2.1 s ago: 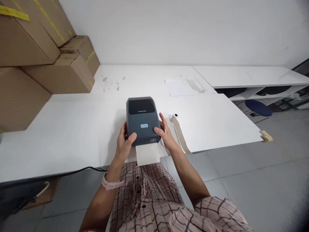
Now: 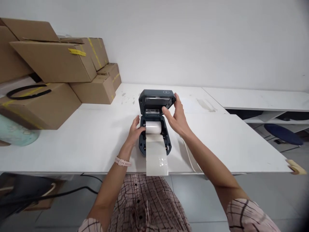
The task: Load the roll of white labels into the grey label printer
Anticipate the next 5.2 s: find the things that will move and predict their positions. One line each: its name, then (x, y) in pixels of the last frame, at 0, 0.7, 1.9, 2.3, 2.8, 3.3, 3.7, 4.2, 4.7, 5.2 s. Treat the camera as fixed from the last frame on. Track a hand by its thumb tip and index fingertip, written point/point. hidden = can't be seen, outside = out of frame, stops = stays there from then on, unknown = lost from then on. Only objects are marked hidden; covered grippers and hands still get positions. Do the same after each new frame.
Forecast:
grey label printer with hinged lid: (155, 121) (155, 115) (155, 117) (155, 117) (155, 116) (154, 117) (154, 117) (155, 116) (155, 127) (155, 131)
large roll of white labels: (154, 128) (152, 127) (174, 124) stops
small narrow white paper roll: (185, 133) (185, 133) (185, 133) (194, 123) (151, 130) (150, 129) (151, 129) (155, 150) stops
left hand: (145, 126)/(140, 114) (144, 132)/(144, 124) (144, 132)/(142, 124) (144, 132)/(142, 124) (144, 132)/(142, 124) (147, 131)/(141, 121) (145, 128)/(140, 121) (139, 124)/(142, 124) (134, 121)/(141, 122) (152, 138)/(142, 126)
right hand: (163, 108)/(175, 91) (150, 133)/(144, 117) (188, 133)/(184, 123) (193, 128)/(182, 122) (154, 135)/(149, 130) (157, 153)/(151, 145) (155, 154)/(149, 146) (177, 81)/(175, 72) (172, 131)/(167, 117) (165, 140)/(170, 130)

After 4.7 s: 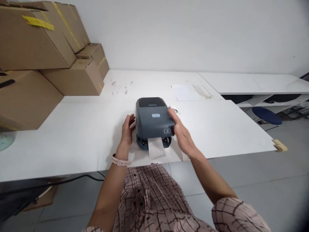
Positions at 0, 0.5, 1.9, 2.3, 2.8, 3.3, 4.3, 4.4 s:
grey label printer with hinged lid: (154, 121) (152, 124) (153, 125) (154, 124) (153, 119) (151, 108) stops
small narrow white paper roll: (156, 148) (156, 148) (151, 151) (150, 124) stops
left hand: (129, 114)/(136, 114) (150, 132)/(138, 119) (151, 153)/(154, 157) (137, 156)/(145, 154) (146, 122)/(139, 109) (145, 123)/(136, 110) stops
right hand: (174, 124)/(166, 108) (164, 132)/(168, 121) (157, 134)/(153, 126) (167, 143)/(174, 123) (184, 93)/(186, 68) (163, 55)/(178, 26) (150, 114)/(144, 111) (150, 114)/(143, 112)

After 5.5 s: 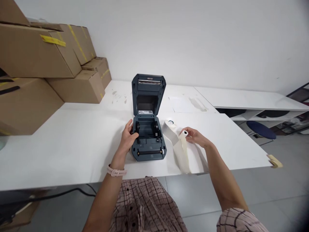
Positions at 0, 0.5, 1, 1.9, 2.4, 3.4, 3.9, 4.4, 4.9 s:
grey label printer with hinged lid: (148, 119) (149, 119) (148, 119) (147, 117) (148, 118) (148, 118) (149, 120) (150, 125) (148, 133)
large roll of white labels: (170, 126) (170, 125) (162, 127) (146, 131) (145, 129) (148, 130) stops
left hand: (139, 134)/(132, 119) (139, 134)/(133, 119) (139, 135)/(133, 119) (139, 134)/(134, 119) (139, 134)/(134, 119) (139, 132)/(132, 120) (153, 166)/(154, 152) (134, 165)/(137, 157) (142, 141)/(136, 132)
right hand: (185, 139)/(182, 133) (172, 131)/(166, 120) unknown

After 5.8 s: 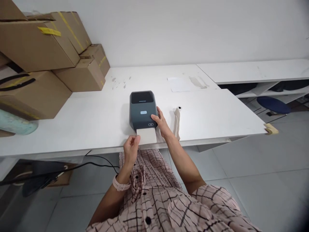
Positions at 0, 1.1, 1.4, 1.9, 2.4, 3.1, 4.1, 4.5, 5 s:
grey label printer with hinged lid: (143, 110) (143, 110) (144, 110) (142, 102) (143, 96) stops
large roll of white labels: (146, 136) (145, 133) (145, 133) (145, 133) (145, 133) (141, 106) (166, 99) stops
small narrow white paper roll: (178, 111) (178, 111) (178, 111) (178, 111) (178, 111) (178, 111) (178, 111) (177, 110) (143, 110)
left hand: (139, 134)/(138, 140) (142, 126)/(128, 116) (141, 126)/(128, 116) (127, 105)/(125, 98) (135, 111)/(131, 101) (135, 111)/(134, 105) stops
right hand: (151, 114)/(156, 106) (144, 123)/(143, 112) (153, 125)/(158, 112) (148, 101)/(157, 81) (142, 61)/(151, 52) (140, 114)/(133, 98) (173, 101)/(174, 88) (175, 112)/(172, 109) (140, 111)/(135, 107)

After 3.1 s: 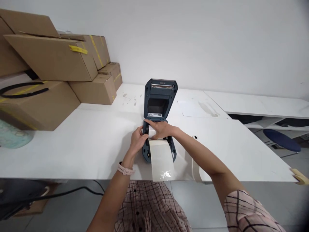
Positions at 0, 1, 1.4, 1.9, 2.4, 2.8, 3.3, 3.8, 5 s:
grey label printer with hinged lid: (159, 119) (158, 122) (159, 121) (159, 120) (158, 120) (158, 119) (159, 119) (159, 120) (157, 137)
large roll of white labels: (155, 131) (181, 125) stops
small narrow white paper roll: (195, 139) (195, 139) (195, 141) (156, 134) (154, 133) (155, 133) (156, 134) (161, 162) (161, 162)
left hand: (147, 135)/(146, 127) (146, 135)/(145, 126) (146, 135)/(144, 126) (147, 135)/(145, 126) (148, 135)/(145, 126) (150, 135)/(145, 124) (151, 134)/(145, 123) (158, 153)/(144, 133) (153, 145)/(144, 134)
right hand: (152, 139)/(145, 120) (190, 129)/(189, 114) (194, 144)/(188, 138) (153, 137)/(148, 131) (158, 164)/(150, 152) (154, 175)/(151, 151) (153, 176)/(149, 154) (186, 109)/(184, 96) (169, 143)/(171, 132)

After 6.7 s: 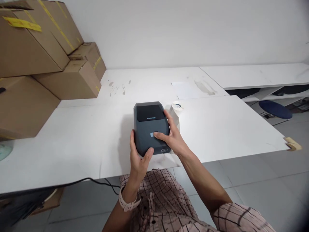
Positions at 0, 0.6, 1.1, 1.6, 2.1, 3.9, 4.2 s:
grey label printer with hinged lid: (151, 128) (152, 125) (150, 112) (152, 109) (151, 108) (151, 110) (151, 106)
large roll of white labels: (176, 110) (176, 110) (176, 110) (176, 110) (176, 110) hidden (148, 120)
small narrow white paper roll: (156, 157) (156, 157) (156, 157) (156, 157) (148, 129) (181, 126) (181, 126)
left hand: (150, 145)/(133, 130) (127, 148)/(131, 126) (143, 125)/(134, 111) (144, 126)/(135, 111) (140, 128)/(133, 111) stops
right hand: (154, 132)/(164, 108) (173, 136)/(172, 119) (155, 79)/(175, 54) (150, 100)/(144, 96) (151, 129)/(140, 126) unknown

